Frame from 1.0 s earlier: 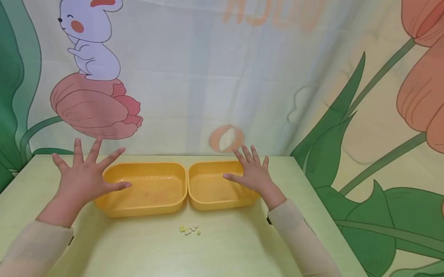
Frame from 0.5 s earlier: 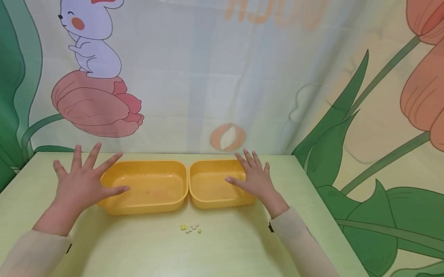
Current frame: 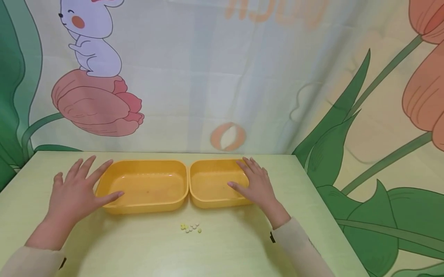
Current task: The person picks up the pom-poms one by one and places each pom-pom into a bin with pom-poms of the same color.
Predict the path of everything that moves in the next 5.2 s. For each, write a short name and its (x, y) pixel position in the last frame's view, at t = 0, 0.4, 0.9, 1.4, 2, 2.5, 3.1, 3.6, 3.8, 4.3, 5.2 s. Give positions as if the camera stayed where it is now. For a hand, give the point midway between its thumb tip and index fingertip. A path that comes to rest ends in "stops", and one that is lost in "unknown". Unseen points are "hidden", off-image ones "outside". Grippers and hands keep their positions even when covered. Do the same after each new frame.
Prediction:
yellow pom-pom: (199, 230) (199, 230) (199, 230) (199, 230) (199, 230) (199, 230) (199, 230) (199, 230) (199, 229) (200, 227) (206, 195)
left hand: (127, 174) (111, 170) (100, 173) (101, 177) (103, 180) (105, 181) stops
right hand: (232, 170) (231, 178) (225, 191) (214, 209) (207, 218) (203, 222) (202, 224) (202, 224) (202, 223) (202, 221) (209, 193)

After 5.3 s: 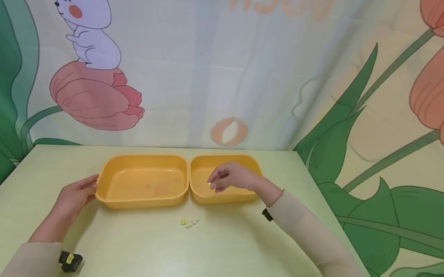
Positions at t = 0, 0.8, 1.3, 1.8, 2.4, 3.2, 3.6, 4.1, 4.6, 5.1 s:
yellow pom-pom: (210, 184) (218, 153) (216, 154) (213, 165) (215, 176) (215, 182) stops
right hand: (212, 182) (220, 153) (218, 153) (216, 163) (217, 173) (216, 179) (217, 178) (219, 167) (220, 161) (214, 186)

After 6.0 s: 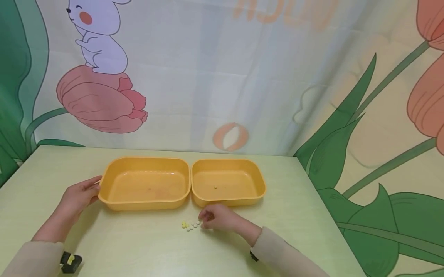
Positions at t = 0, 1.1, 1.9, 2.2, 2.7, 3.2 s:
white pom-pom: (198, 223) (200, 223) (203, 210) (202, 199) (192, 175) (176, 163)
right hand: (202, 217) (202, 218) (205, 205) (204, 196) (195, 175) (180, 163)

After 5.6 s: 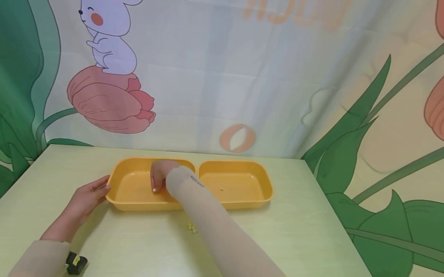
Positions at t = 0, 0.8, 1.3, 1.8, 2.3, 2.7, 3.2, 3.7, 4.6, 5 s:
right hand: (162, 186) (163, 188) (163, 182) (158, 172) (164, 165) (172, 171) (189, 193) (200, 211) (204, 223) (203, 224)

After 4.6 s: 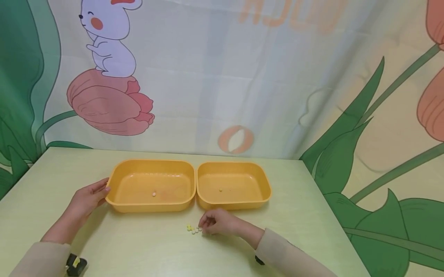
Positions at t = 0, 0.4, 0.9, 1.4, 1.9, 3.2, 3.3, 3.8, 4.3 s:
white pom-pom: (200, 229) (200, 229) (201, 229) (202, 229) (201, 222) (174, 168) (171, 168) (161, 167) (153, 167)
right hand: (203, 223) (203, 224) (204, 224) (204, 224) (204, 217) (178, 167) (176, 167) (167, 166) (160, 166)

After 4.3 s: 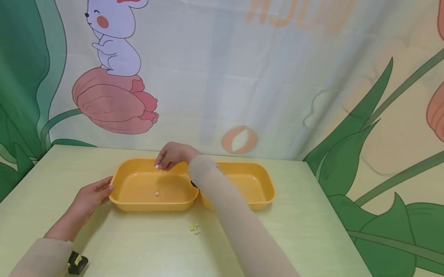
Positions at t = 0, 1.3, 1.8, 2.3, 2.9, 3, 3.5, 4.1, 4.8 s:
white pom-pom: (157, 166) (160, 185) (160, 190) stops
right hand: (163, 166) (166, 182) (169, 182) (168, 180) (168, 166) (170, 164) (177, 168) (192, 186) (202, 213)

